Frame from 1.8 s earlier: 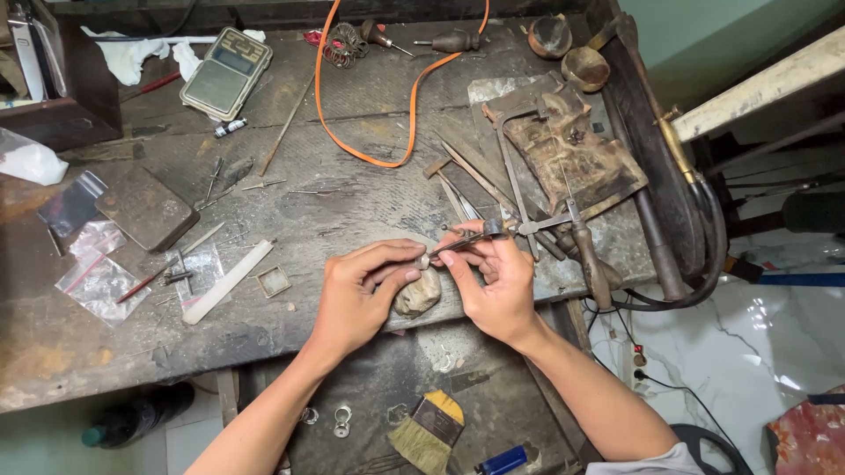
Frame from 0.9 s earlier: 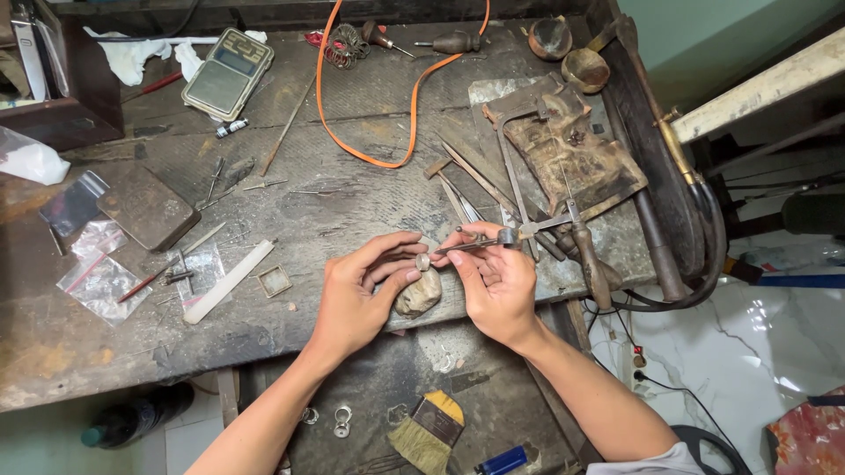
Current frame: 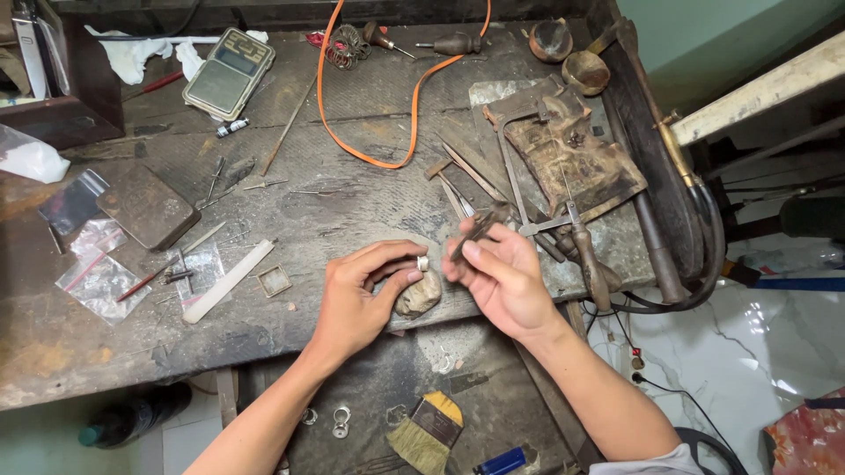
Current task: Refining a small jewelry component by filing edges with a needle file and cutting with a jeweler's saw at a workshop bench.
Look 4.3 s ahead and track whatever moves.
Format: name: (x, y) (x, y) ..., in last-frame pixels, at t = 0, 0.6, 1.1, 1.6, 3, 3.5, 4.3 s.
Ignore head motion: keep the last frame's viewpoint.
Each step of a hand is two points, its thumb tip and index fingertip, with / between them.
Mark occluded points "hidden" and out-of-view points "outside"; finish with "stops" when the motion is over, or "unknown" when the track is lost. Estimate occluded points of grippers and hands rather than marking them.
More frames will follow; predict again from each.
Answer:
metal spring dividers: (477, 232) (479, 241) (470, 239) (467, 237) (464, 236) (461, 241) (462, 244)
right hand: (468, 246)/(461, 227) (489, 256)/(460, 238) (446, 251)/(447, 234) (449, 247)/(452, 223) (443, 244)/(445, 231) (444, 246)/(444, 237) (443, 246)/(444, 239)

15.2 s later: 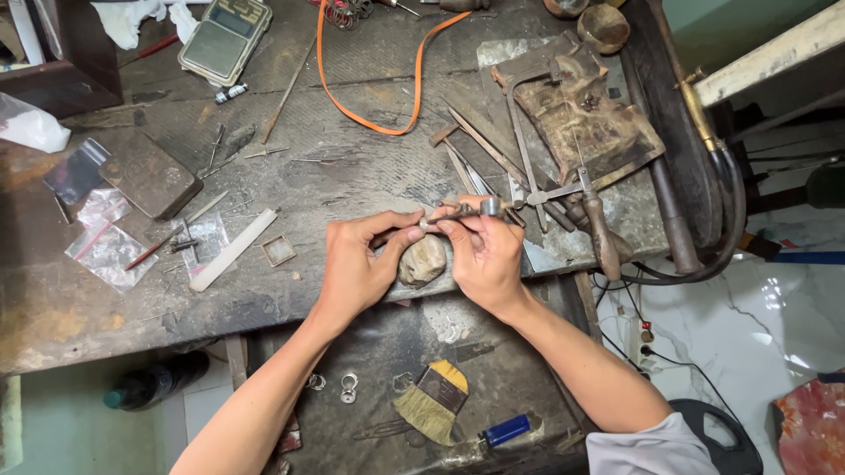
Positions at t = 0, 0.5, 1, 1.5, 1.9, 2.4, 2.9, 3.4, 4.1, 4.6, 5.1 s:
right hand: (443, 217)/(444, 209) (443, 218)/(444, 207) (453, 213)/(452, 202) (453, 214)/(456, 204) (454, 214)/(459, 209) stops

